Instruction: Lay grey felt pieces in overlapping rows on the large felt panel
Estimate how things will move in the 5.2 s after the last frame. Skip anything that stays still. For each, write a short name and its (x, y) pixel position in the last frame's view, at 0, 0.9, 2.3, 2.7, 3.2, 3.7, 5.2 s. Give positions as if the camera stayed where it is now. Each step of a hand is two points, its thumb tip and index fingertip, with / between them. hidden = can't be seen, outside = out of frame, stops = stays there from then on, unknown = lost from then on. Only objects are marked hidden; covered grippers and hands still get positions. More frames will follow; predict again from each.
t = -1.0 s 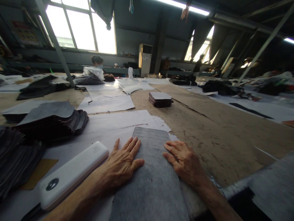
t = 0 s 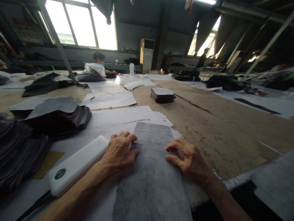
left hand: (137, 150)/(138, 141) (133, 145)/(132, 149) (137, 144)/(136, 140) (135, 141)/(133, 144) (133, 142)/(134, 146) (133, 142)/(134, 139) (131, 154)/(129, 159)
right hand: (168, 154)/(169, 151) (169, 150)/(173, 158) (169, 150)/(170, 144) (171, 144)/(174, 151) (171, 145)/(174, 151) (171, 146)/(173, 147) (173, 163)/(176, 169)

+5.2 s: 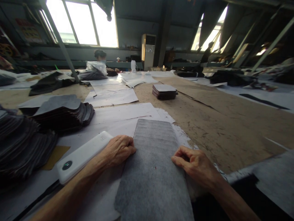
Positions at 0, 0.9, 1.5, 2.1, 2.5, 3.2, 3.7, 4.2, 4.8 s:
bunch of overlapping grey felt pieces: (154, 165) (154, 165) (157, 163) (157, 160) (158, 161) (157, 155) (159, 153) stops
right hand: (174, 157)/(177, 162) (175, 158)/(177, 160) (176, 158)/(181, 153) (169, 155)/(174, 159) (170, 152)/(174, 160) (168, 155)/(166, 142) (167, 123)/(164, 120) (166, 127)/(166, 124) (172, 134)/(178, 141)

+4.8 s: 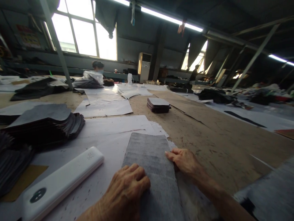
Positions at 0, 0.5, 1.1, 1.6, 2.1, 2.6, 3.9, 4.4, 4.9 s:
bunch of overlapping grey felt pieces: (153, 174) (152, 174) (152, 173) (152, 170) (152, 171) (152, 168) (150, 162) (148, 157) (149, 175)
left hand: (143, 193)/(143, 194) (145, 193)/(144, 194) (145, 194)/(143, 196) (147, 197)/(142, 193) (147, 199)/(142, 194) (149, 193)/(143, 191) (147, 208)/(144, 192) (147, 209)/(150, 186) (142, 199)/(143, 192)
right hand: (166, 151)/(172, 159) (167, 155)/(173, 162) (168, 148)/(172, 153) (158, 138)/(158, 138) (165, 147)/(167, 145) (156, 142)/(156, 140) unknown

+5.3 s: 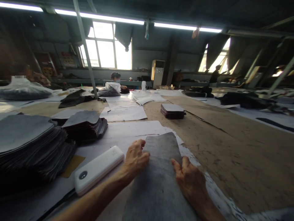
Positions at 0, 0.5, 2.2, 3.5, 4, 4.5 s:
left hand: (147, 152)/(148, 144) (150, 135)/(148, 137) (155, 148)/(153, 147) unknown

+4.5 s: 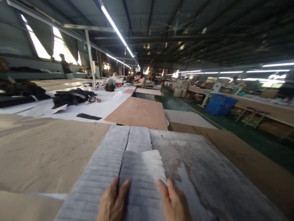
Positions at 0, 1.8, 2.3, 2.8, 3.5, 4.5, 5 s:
bunch of overlapping grey felt pieces: (143, 187) (165, 153) (165, 151) (165, 152) (164, 151) (163, 149) (164, 148)
right hand: (160, 179)/(159, 187) (168, 137)/(170, 139) (168, 138)/(170, 139) (168, 138)/(170, 139) (167, 138)/(169, 138) (163, 148)/(162, 141) (163, 148)/(160, 141)

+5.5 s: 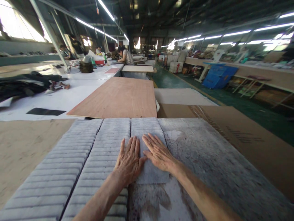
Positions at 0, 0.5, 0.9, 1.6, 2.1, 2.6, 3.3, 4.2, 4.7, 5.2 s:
left hand: (145, 157)/(140, 140) (145, 152)/(141, 140) (139, 139)/(139, 136) (135, 133)/(131, 134) (135, 131)/(132, 130) (134, 135)/(131, 131) (139, 154)/(140, 139) unknown
right hand: (145, 151)/(143, 138) (151, 146)/(152, 134) (151, 146)/(152, 135) (151, 146)/(152, 135) (151, 146)/(151, 135) (149, 146)/(147, 134) (143, 157)/(142, 142) unknown

